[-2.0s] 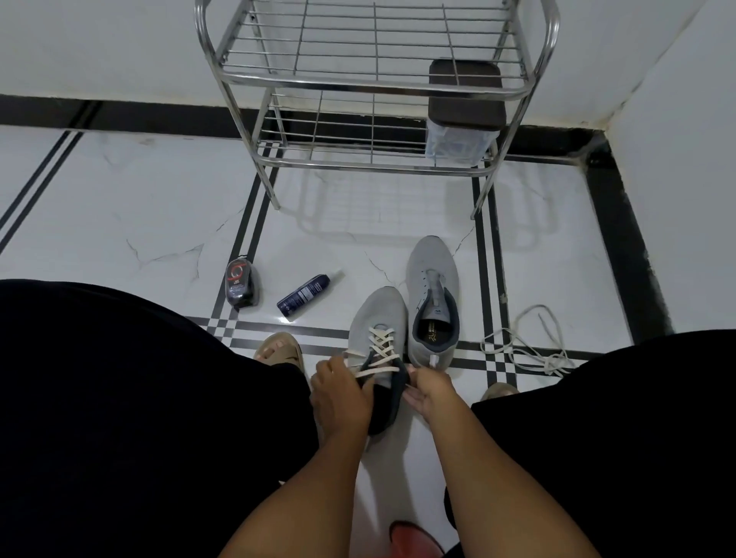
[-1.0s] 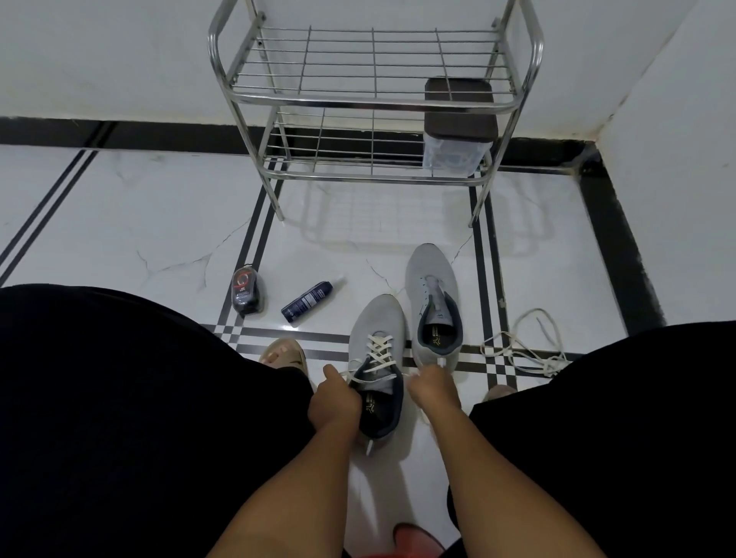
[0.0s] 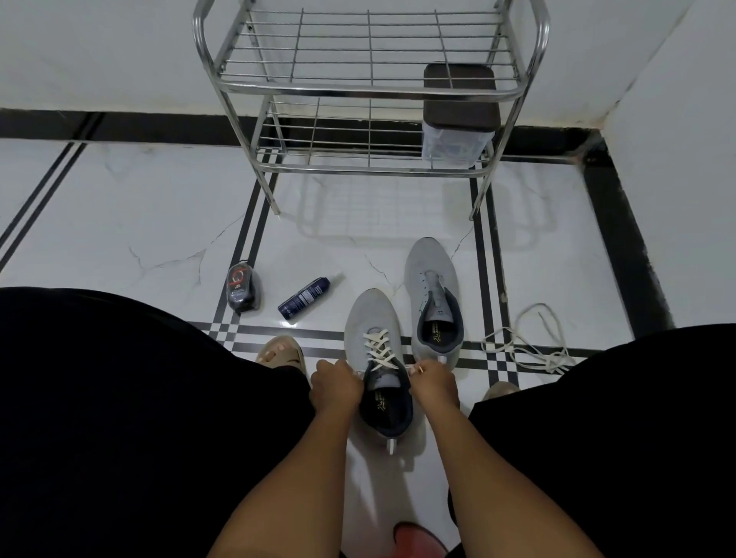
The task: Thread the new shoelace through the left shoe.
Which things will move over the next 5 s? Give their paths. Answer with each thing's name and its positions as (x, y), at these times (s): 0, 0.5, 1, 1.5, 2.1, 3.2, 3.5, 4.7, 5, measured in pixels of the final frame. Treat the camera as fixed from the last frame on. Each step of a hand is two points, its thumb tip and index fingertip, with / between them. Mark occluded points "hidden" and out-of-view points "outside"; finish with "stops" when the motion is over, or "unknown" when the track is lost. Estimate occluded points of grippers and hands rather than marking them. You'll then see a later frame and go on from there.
grey sneaker: (379, 366) (380, 370) (379, 389) (379, 394) (378, 395) (383, 383) (382, 383) (382, 363) (382, 363)
left hand: (349, 371)/(345, 370) (362, 319)/(365, 334) (387, 259)/(377, 278) (384, 262)/(384, 256) (394, 260)/(393, 256) (385, 258)/(387, 255) (385, 257)/(386, 255) (392, 307)/(399, 324) (367, 294)/(376, 309)
right hand: (416, 371)/(411, 372) (414, 307)/(403, 311) (396, 248)/(395, 244) (404, 244)/(400, 242) (400, 245)/(397, 245) (385, 278)/(383, 279) (384, 277)/(380, 280) (414, 275)/(401, 283) (393, 316)/(389, 317)

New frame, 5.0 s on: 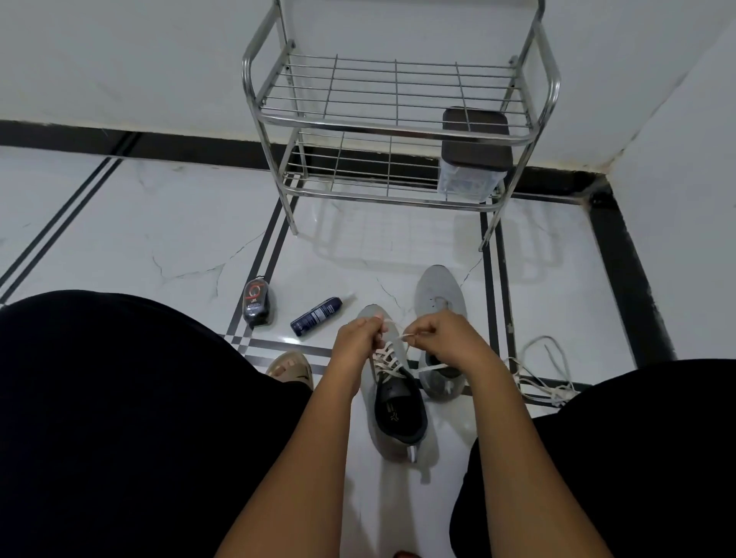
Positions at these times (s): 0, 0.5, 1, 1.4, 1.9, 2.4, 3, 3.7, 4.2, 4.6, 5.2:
white shoelace: (389, 359) (387, 356) (389, 363) (386, 375) (387, 380) (386, 377) (387, 378) (386, 374) (382, 371) (382, 372) (386, 365)
left hand: (382, 315)/(389, 330) (366, 327)/(374, 327) (347, 370)/(329, 363) (349, 382)/(335, 368) (329, 390)/(327, 386) (367, 380)/(369, 387) (369, 382)/(368, 392) (365, 376)/(379, 381) (363, 357)/(367, 366) (361, 364)/(368, 362) (380, 365)/(383, 359)
right hand: (406, 338)/(401, 338) (397, 322)/(391, 315) (426, 372)/(442, 382) (409, 388)/(412, 391) (423, 404)/(421, 407) (394, 397)/(404, 399) (405, 397)/(410, 395) (405, 364)/(396, 371) (407, 365)/(401, 367) (404, 366)/(397, 366) (395, 373)/(399, 364)

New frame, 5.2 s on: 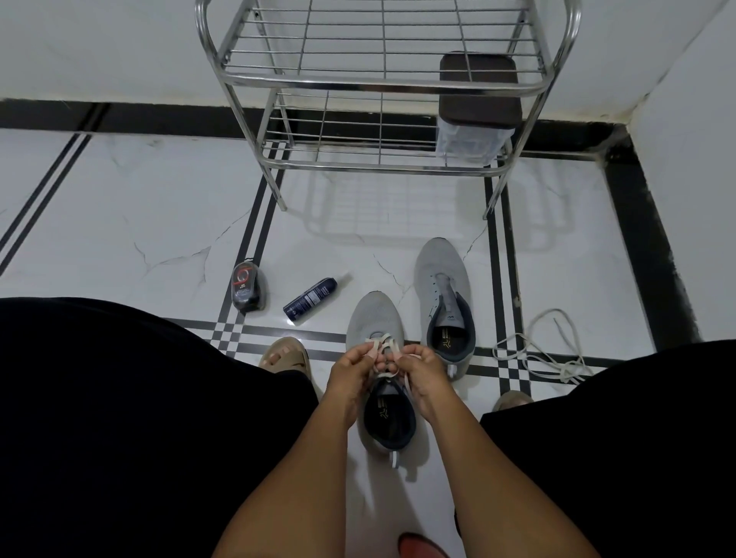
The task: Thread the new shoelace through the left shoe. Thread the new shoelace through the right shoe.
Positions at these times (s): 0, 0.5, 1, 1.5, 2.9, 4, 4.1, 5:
grey sneaker: (383, 377) (384, 379) (382, 383) (382, 386) (380, 371) (365, 329) (366, 327) (360, 331)
grey sneaker: (444, 306) (444, 306) (444, 306) (444, 306) (444, 306) (444, 306) (445, 304) (425, 347)
white shoelace: (384, 351) (384, 350) (383, 353) (382, 361) (382, 361) (366, 322) stops
left hand: (377, 352)/(381, 344) (385, 356)/(389, 357) (387, 358)/(388, 368) (382, 374)/(376, 363) (367, 364)/(374, 365) (359, 377)/(341, 351) (356, 375)/(339, 344) (415, 370)/(426, 346)
right hand: (394, 359)/(399, 349) (390, 353)/(389, 351) (383, 359)/(376, 356) (379, 373)/(385, 370) (410, 355)/(411, 365) (403, 384)/(397, 385) (428, 350)/(425, 348) (526, 241)/(519, 239)

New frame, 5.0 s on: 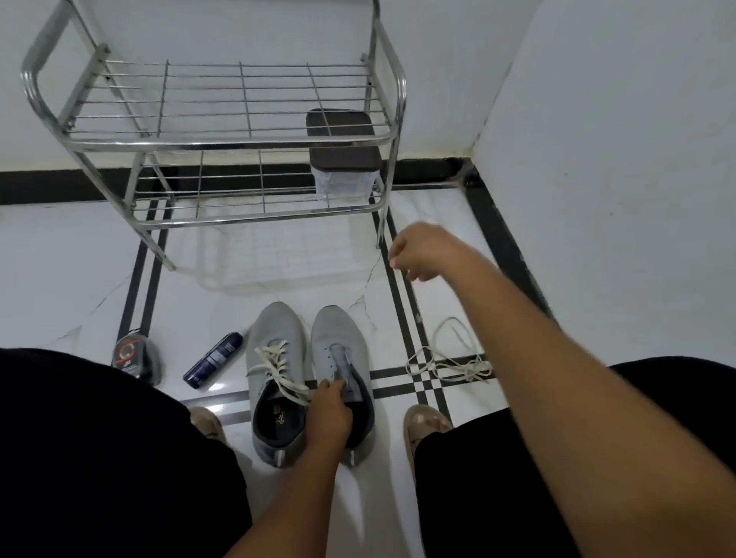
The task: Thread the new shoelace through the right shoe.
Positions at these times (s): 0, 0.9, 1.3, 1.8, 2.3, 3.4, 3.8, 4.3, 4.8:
grey sneaker: (343, 380) (351, 372) (368, 377) (379, 387) (381, 387) (388, 385) (390, 379) stops
white shoelace: (455, 358) (443, 355) (435, 350) (431, 343) (432, 344) (434, 342) (417, 353) (425, 347) (415, 349)
left hand: (335, 406)/(342, 379) (347, 368)/(336, 355) (359, 375)/(350, 356) (366, 357)/(361, 363) (365, 361)/(366, 367) (363, 352)/(366, 352) (268, 311)/(243, 332) (364, 347)/(357, 354) (313, 327)/(311, 338)
right hand: (402, 265)/(397, 264) (458, 332)/(461, 330) (423, 317)/(420, 314) (374, 357)/(373, 357) (375, 358)/(374, 363) (378, 362)/(387, 352) (400, 375)/(402, 369) stops

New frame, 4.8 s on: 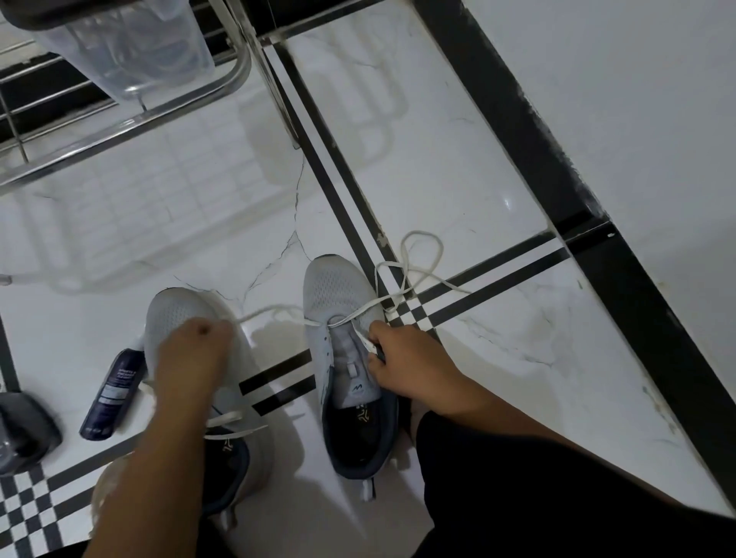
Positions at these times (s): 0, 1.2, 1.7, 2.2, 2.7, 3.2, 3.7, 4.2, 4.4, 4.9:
white shoelace: (385, 293) (346, 317) (337, 324) (306, 323) (264, 327) (319, 306) (259, 321) (288, 322) (260, 333) (249, 330)
left hand: (219, 324)/(224, 338) (221, 346)/(218, 360) (259, 316)/(251, 305) (344, 320)/(347, 319) (383, 304)/(384, 273) (273, 294)/(274, 296) (338, 305)/(359, 282) (316, 291)/(321, 298) (126, 268)/(139, 265) (329, 326)/(328, 337)
right hand: (368, 348)/(375, 341) (373, 349)/(380, 343) (363, 316)/(365, 303) (365, 309)/(374, 309) (408, 287)/(399, 290) (477, 259)/(469, 261) (359, 306)/(348, 297) (375, 284)/(361, 265) (344, 329)/(352, 322) (360, 334)/(354, 321)

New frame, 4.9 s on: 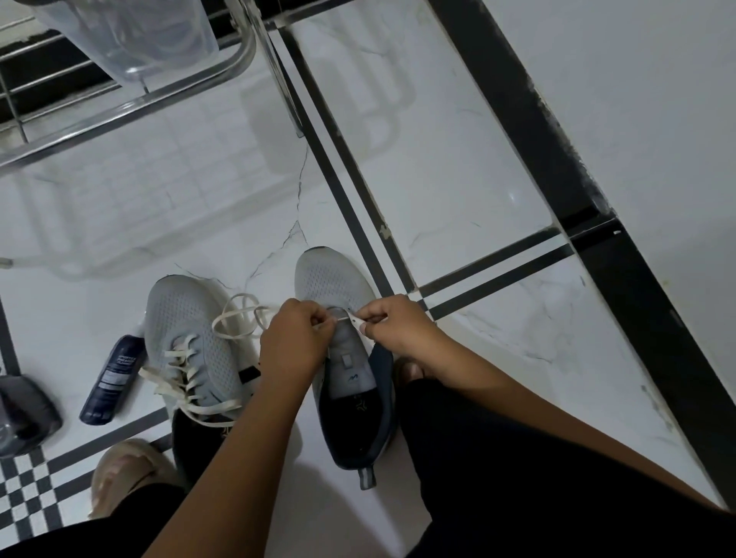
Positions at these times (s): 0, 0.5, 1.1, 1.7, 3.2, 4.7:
white shoelace: (250, 319) (256, 320) (254, 319) (261, 320) (334, 323) (348, 317)
left hand: (329, 317)/(328, 327) (331, 308)/(333, 316) (334, 319)/(340, 319) (342, 326)/(328, 304) (324, 353)/(329, 305) (317, 346)/(316, 304)
right hand: (360, 325)/(355, 313) (362, 324)/(354, 313) (361, 328)/(354, 315) (358, 308)/(354, 310) (368, 313)/(366, 311) (397, 321)/(385, 316)

